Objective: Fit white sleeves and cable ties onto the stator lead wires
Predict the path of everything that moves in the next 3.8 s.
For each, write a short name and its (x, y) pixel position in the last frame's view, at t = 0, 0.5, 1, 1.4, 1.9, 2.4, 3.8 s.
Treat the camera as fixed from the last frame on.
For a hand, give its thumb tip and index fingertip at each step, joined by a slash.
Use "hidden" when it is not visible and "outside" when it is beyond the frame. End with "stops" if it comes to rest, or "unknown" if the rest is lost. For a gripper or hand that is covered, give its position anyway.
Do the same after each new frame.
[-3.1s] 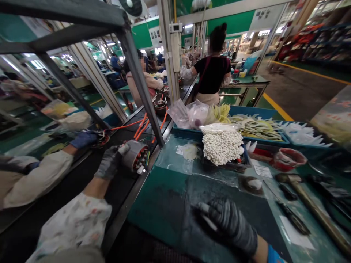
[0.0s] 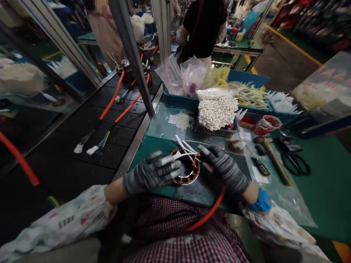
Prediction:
left hand: (170, 180)/(176, 174) (184, 168)/(183, 167) (177, 174)/(179, 170) (202, 172)/(205, 149) (200, 158)/(203, 154) (213, 181)/(214, 180) (180, 118)/(175, 117)

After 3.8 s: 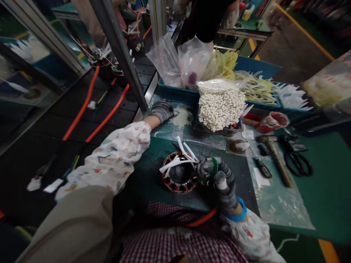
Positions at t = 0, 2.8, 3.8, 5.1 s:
stator with orange cable and white sleeves: (179, 172) (192, 185) (191, 184) (173, 162)
left hand: (177, 114)/(171, 112) (188, 207)/(197, 175) (193, 214)/(190, 178) (170, 167)/(169, 140)
right hand: (216, 172)/(206, 168) (200, 199)/(203, 187) (198, 198)/(210, 173) (177, 158)/(173, 149)

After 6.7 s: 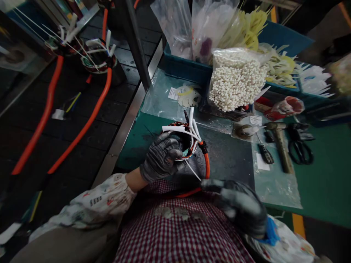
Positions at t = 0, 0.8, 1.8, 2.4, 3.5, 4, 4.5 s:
white cable tie: (192, 170) (185, 156) (193, 127) (198, 143) (200, 126) stops
white cable tie: hidden hidden hidden hidden (199, 159) (193, 165) (184, 137)
left hand: (184, 159)/(181, 154) (186, 159)/(184, 153) (183, 159)/(182, 156) (167, 153)/(171, 156) (180, 152)/(176, 149) (181, 155)/(177, 150) (179, 155)/(178, 149)

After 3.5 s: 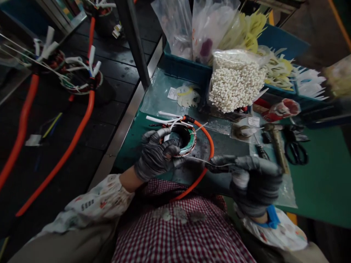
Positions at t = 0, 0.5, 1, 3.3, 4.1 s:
stator with orange cable and white sleeves: (179, 139) (180, 139) (179, 139) (178, 138) (178, 155)
small white glue bottle: (248, 131) (248, 131) (248, 131) (247, 132) (191, 177)
white cable tie: (200, 127) (200, 127) (200, 126) (193, 127) (208, 169)
white cable tie: (199, 160) (192, 166) (184, 137) (179, 158) (186, 186)
left hand: (179, 152)/(175, 150) (180, 156)/(176, 151) (179, 156)/(177, 150) (167, 134)/(176, 116) (175, 154)/(177, 135)

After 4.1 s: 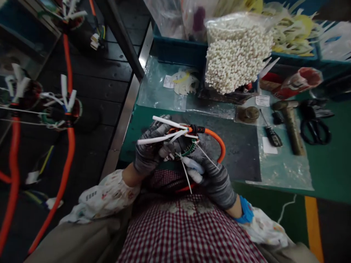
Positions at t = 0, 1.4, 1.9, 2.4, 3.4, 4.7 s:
stator with orange cable and white sleeves: (175, 145) (199, 138) (201, 131) (183, 130) (88, 92) (54, 126)
small white glue bottle: (192, 165) (227, 148) (242, 145) (261, 102) (256, 112) (256, 112)
white cable tie: (207, 156) hidden hidden (198, 148) (85, 68) outside
white cable tie: (185, 174) (213, 163) (215, 160) (170, 157) (44, 87) outside
left hand: (173, 144)/(173, 124) (223, 121)/(212, 116) (226, 115)/(212, 114) (172, 125)/(178, 112) unknown
right hand: (188, 169)/(185, 155) (217, 147)/(216, 142) (233, 146)/(231, 140) (258, 110)/(279, 94) (107, 108)/(114, 112) (199, 132)/(192, 133)

